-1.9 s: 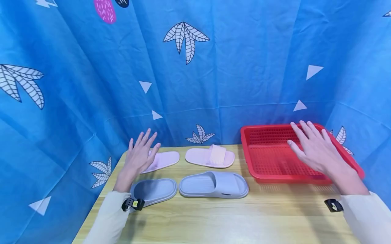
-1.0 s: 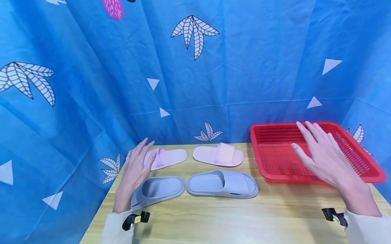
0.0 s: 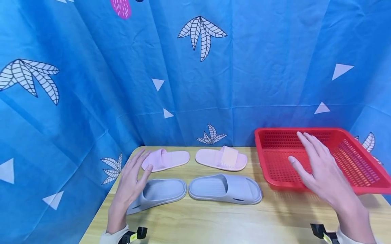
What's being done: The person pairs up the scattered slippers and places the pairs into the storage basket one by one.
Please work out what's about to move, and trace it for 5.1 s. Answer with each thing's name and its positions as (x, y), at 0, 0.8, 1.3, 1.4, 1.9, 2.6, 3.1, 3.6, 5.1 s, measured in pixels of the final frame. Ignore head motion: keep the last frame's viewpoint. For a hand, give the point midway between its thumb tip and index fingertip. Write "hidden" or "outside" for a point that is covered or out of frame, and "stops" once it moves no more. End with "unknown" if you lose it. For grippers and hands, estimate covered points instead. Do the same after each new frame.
left hand: (148, 160) (144, 165) (142, 169) (141, 170) (139, 174) (141, 180) (143, 183) (145, 187) (148, 194)
right hand: (291, 148) (265, 156) (257, 160) (255, 161) (248, 165) (238, 173) (231, 177) (226, 183) (229, 190)

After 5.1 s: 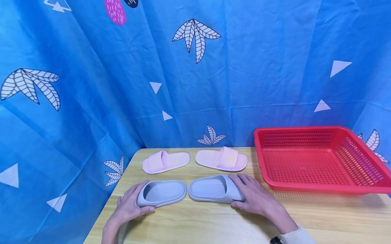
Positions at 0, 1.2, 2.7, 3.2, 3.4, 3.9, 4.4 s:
grey slide slipper: (155, 194) (152, 193) (149, 164) (156, 153) (157, 152) (160, 151) (161, 150)
grey slide slipper: (225, 189) (224, 190) (232, 163) (246, 153) (252, 151) (259, 149) (270, 146)
left hand: (148, 195) (145, 194) (141, 166) (147, 158) (149, 155) (151, 154) (152, 153)
right hand: (227, 190) (226, 192) (244, 169) (258, 159) (264, 158) (273, 157) (287, 155)

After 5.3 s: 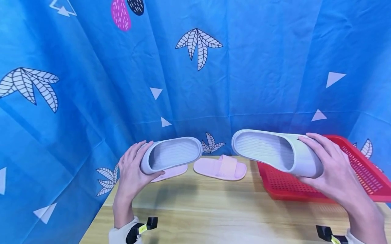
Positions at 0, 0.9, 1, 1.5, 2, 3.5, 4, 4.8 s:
grey slide slipper: (165, 155) (178, 156) (179, 157) (181, 157) (183, 157) (196, 162) (197, 163) (197, 165)
grey slide slipper: (281, 152) (280, 152) (278, 153) (271, 156) (266, 158) (249, 165) (243, 167) (240, 170)
left hand: (155, 159) (168, 160) (169, 160) (171, 160) (174, 160) (187, 164) (190, 165) (192, 167)
right hand: (299, 160) (297, 161) (295, 161) (288, 164) (283, 166) (264, 171) (259, 173) (255, 175)

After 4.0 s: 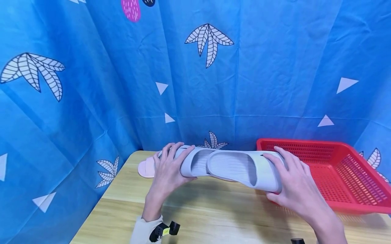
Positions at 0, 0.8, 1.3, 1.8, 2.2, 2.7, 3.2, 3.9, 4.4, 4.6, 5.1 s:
grey slide slipper: (200, 162) (200, 164) (199, 165) (198, 167) (198, 167) (200, 168) (199, 168) (201, 169) (203, 169) (203, 169) (207, 171)
grey slide slipper: (247, 169) (244, 172) (243, 172) (239, 174) (237, 174) (235, 174) (235, 174) (234, 174) (234, 175) (233, 175) (231, 176)
left hand: (193, 164) (195, 166) (196, 166) (198, 167) (200, 168) (203, 169) (202, 168) (206, 169) (208, 170) (209, 171) (211, 172)
right hand: (264, 177) (260, 178) (258, 178) (255, 180) (255, 179) (252, 180) (251, 180) (248, 180) (246, 180) (245, 180) (242, 181)

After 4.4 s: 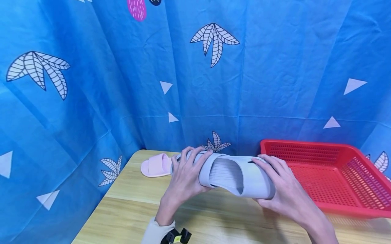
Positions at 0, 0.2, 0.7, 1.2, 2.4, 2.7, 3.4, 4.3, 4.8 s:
grey slide slipper: (207, 170) (207, 170) (211, 172) (212, 172) (217, 173) (216, 173) (214, 171) stops
right hand: (251, 181) (250, 182) (246, 182) (243, 182) (255, 180) (268, 179) (294, 184) (312, 194) (319, 200)

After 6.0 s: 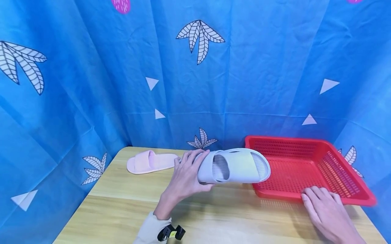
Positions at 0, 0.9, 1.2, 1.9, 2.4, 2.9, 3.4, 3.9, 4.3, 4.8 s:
grey slide slipper: (209, 167) (234, 161) (243, 157) (264, 155) (275, 160) (284, 164) (289, 173) (290, 177) stops
grey slide slipper: (233, 166) (261, 157) (271, 154) (290, 153) (301, 160) (309, 165) (313, 174) (317, 177) (317, 180) (316, 181)
left hand: (210, 169) (232, 162) (242, 158) (258, 154) (270, 159) (278, 164) (283, 172) (286, 176) (285, 180) (284, 181)

